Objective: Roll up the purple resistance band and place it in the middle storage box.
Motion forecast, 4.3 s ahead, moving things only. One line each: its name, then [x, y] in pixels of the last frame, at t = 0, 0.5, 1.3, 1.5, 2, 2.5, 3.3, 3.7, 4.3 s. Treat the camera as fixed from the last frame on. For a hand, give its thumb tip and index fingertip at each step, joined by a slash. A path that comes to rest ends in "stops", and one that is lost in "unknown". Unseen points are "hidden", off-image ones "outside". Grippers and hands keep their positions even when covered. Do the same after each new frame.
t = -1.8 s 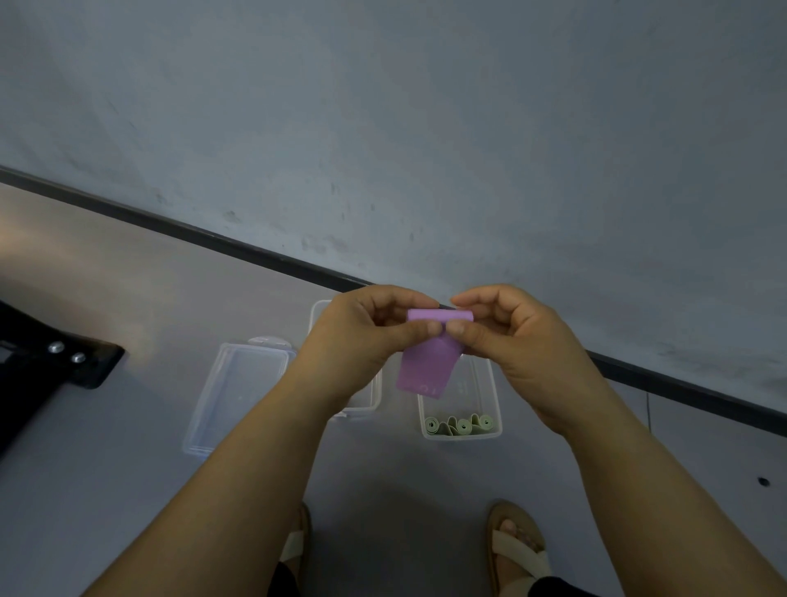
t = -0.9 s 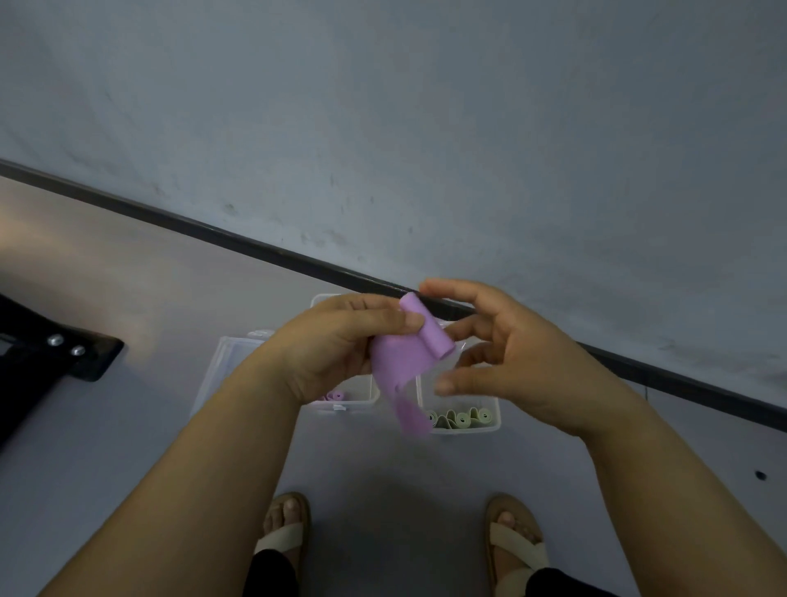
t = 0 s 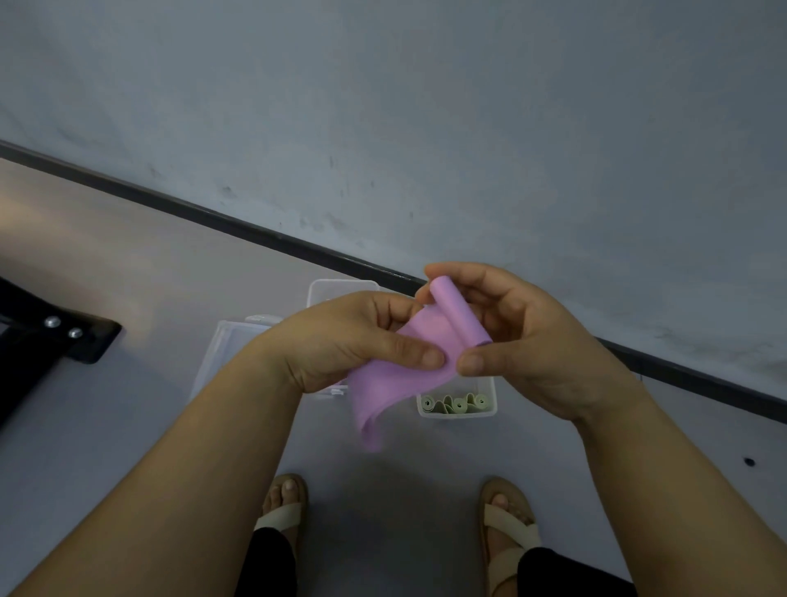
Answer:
purple resistance band: [424, 342] [435, 357] [412, 355] [421, 362] [446, 362] [436, 366] [414, 378] [426, 308] [451, 311]
left hand: [440, 372]/[458, 351] [445, 354]/[457, 355] [452, 323]/[457, 345] [457, 325]/[453, 355] [462, 335]/[475, 347] [464, 348]/[463, 356] [448, 343]/[456, 355] [442, 277]/[443, 267] [441, 280]/[451, 266]
right hand: [456, 374]/[427, 282] [461, 378]/[435, 287] [433, 389]/[413, 296] [433, 393]/[418, 306] [450, 400]/[419, 304] [443, 406]/[412, 311] [433, 410]/[413, 322] [488, 253]/[440, 271] [466, 266]/[470, 256]

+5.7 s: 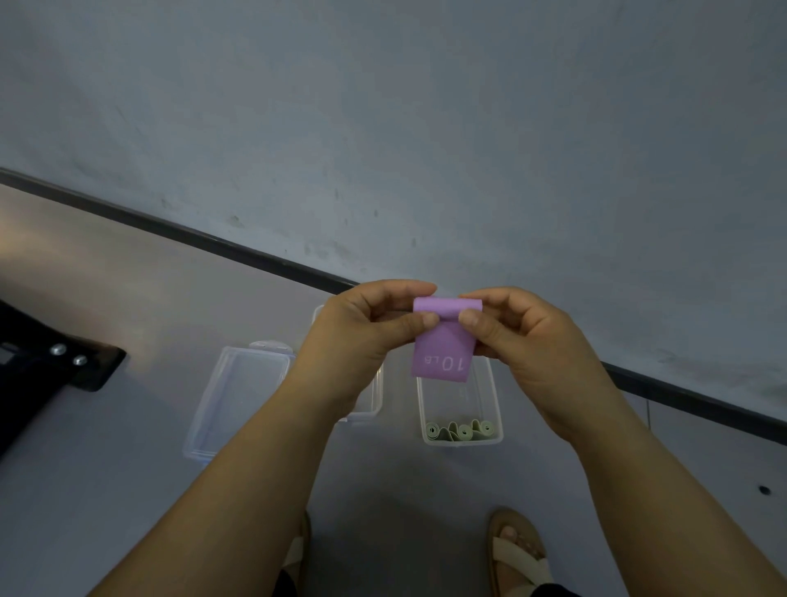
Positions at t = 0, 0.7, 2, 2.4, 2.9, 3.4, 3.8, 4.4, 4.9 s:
purple resistance band: [446, 338] [443, 337] [438, 390] [423, 394] [413, 399] stops
left hand: [432, 320]/[435, 290] [437, 322]/[442, 296] [442, 421]/[449, 404] [440, 385]/[450, 386] [454, 376]/[440, 392] [440, 362]/[436, 389] [451, 368]/[437, 383] [441, 372]/[434, 380] [442, 375]/[433, 384]
right hand: [465, 311]/[459, 294] [453, 333]/[462, 304] [458, 438]/[425, 347] [433, 432]/[421, 348] [412, 440]/[408, 357] [420, 422]/[411, 340] [414, 425]/[420, 350] [411, 428]/[411, 340] [413, 431]/[413, 354]

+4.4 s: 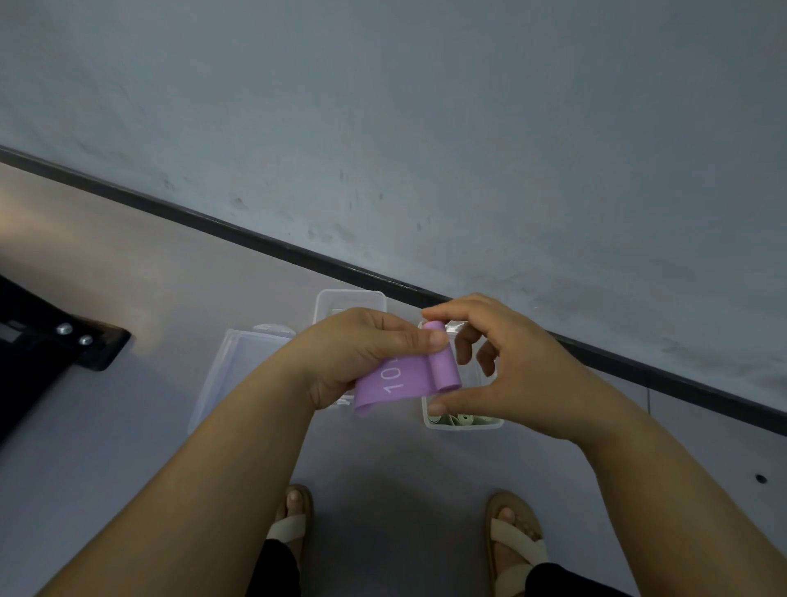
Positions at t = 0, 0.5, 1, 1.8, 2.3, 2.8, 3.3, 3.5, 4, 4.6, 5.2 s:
purple resistance band: [418, 372] [418, 376] [418, 378] [414, 367] [419, 332] [433, 337] [438, 326] stops
left hand: [446, 351]/[438, 361] [447, 355]/[438, 365] [449, 358]/[435, 366] [443, 345]/[433, 352] [432, 305]/[439, 308] [433, 302]/[439, 308] [430, 307]/[439, 292] [429, 311]/[438, 287] [431, 309]/[438, 297] [426, 304]/[434, 303] [439, 323]/[445, 306]
right hand: [416, 406]/[417, 319] [417, 409]/[419, 334] [417, 415]/[418, 333] [419, 391]/[421, 305] [448, 295]/[430, 318] [445, 308]/[443, 302] [457, 297]/[444, 305] [452, 304]/[445, 295] [451, 301]/[439, 296] [448, 316]/[440, 296] [445, 317]/[443, 303]

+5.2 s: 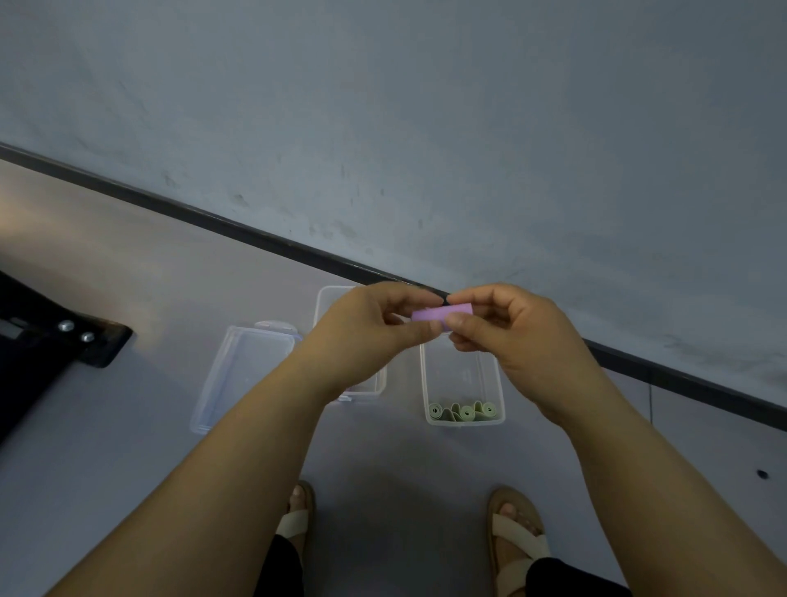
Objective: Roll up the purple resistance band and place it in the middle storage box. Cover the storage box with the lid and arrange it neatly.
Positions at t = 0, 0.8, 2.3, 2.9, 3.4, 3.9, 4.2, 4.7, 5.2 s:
purple resistance band: [441, 315] [427, 338] [361, 384] stops
clear plastic lid: [246, 373] [246, 373] [246, 373] [246, 373] [246, 373] [246, 373] [246, 373] [246, 373] [197, 383]
left hand: [442, 318]/[448, 301] [433, 346]/[432, 326] [307, 379]/[306, 379] [306, 377]/[305, 377] [307, 378]/[307, 379] [307, 377]/[307, 380] [306, 376]/[306, 380] [220, 409]/[210, 396] [203, 421]/[189, 412]
right hand: [448, 312]/[446, 298] [434, 335]/[433, 318] [362, 382]/[357, 382] [359, 380]/[358, 380] [363, 382]/[361, 378] [361, 383]/[361, 382] [355, 371]/[360, 375] [257, 397]/[264, 393] [267, 406]/[268, 405]

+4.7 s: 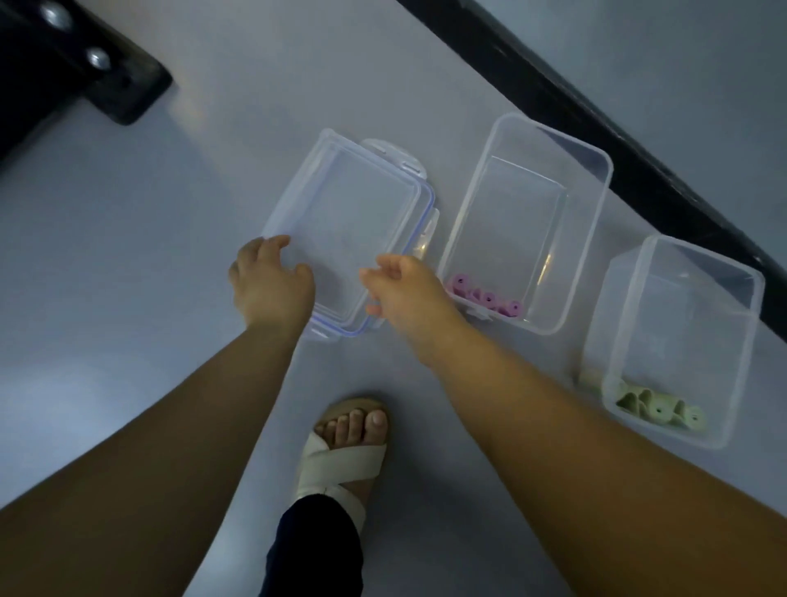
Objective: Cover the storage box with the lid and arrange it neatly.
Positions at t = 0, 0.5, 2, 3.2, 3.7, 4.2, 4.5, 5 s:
clear plastic lid: [344, 231] [331, 229] outside [681, 338] [680, 339] [694, 340] stops
left hand: [293, 264]/[279, 236] [263, 268]/[243, 246] outside/[774, 342] [628, 322]/[607, 297] [628, 322]/[604, 298] [618, 393]/[595, 374] [612, 396]/[606, 391] [610, 395]/[601, 384]
right hand: [359, 270]/[365, 264] [358, 281]/[364, 283] outside [741, 377]/[749, 354] [730, 380]/[738, 363] [708, 429]/[707, 417] [707, 437]/[712, 424] [708, 430]/[710, 425]

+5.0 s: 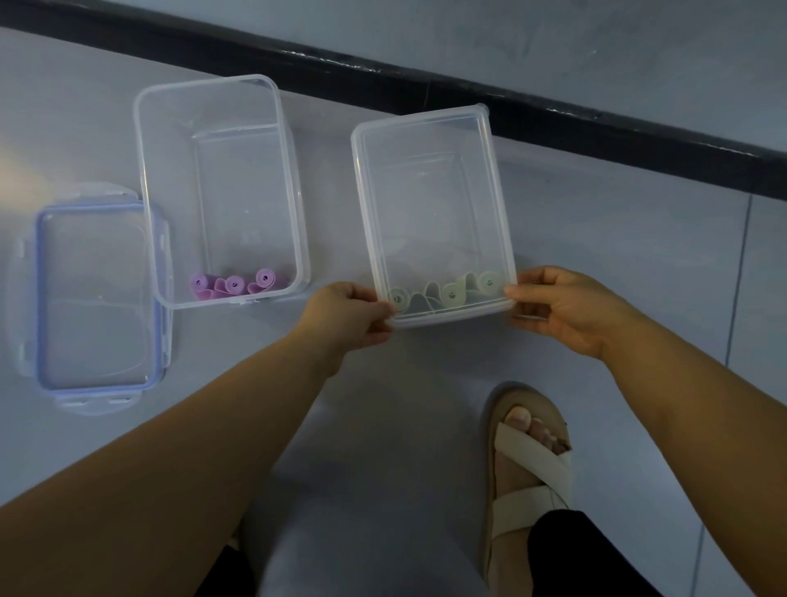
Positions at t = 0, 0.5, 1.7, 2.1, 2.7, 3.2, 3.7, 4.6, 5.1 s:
clear plastic lid: [434, 215] [435, 215] [434, 223] [434, 227] [434, 226] [434, 222] [435, 227] [461, 179] [456, 174]
clear storage box with green bands: [433, 227] [433, 227] [433, 227] [433, 227] [433, 227] [433, 227] [435, 234] [460, 188] [453, 184]
left hand: [393, 309]/[384, 302] [383, 259]/[381, 258] [373, 187]/[366, 191] [361, 138]/[362, 151] [359, 138]/[360, 147] [352, 187]/[360, 214] [343, 229]/[360, 248] [371, 228]/[384, 239] [350, 257]/[343, 244]
right hand: [503, 289]/[504, 283] [490, 234]/[488, 228] [487, 189]/[485, 198] [487, 111]/[480, 132] [486, 117]/[478, 139] [491, 171]/[494, 203] [498, 212]/[497, 241] [500, 247]/[505, 256] [413, 255]/[415, 257]

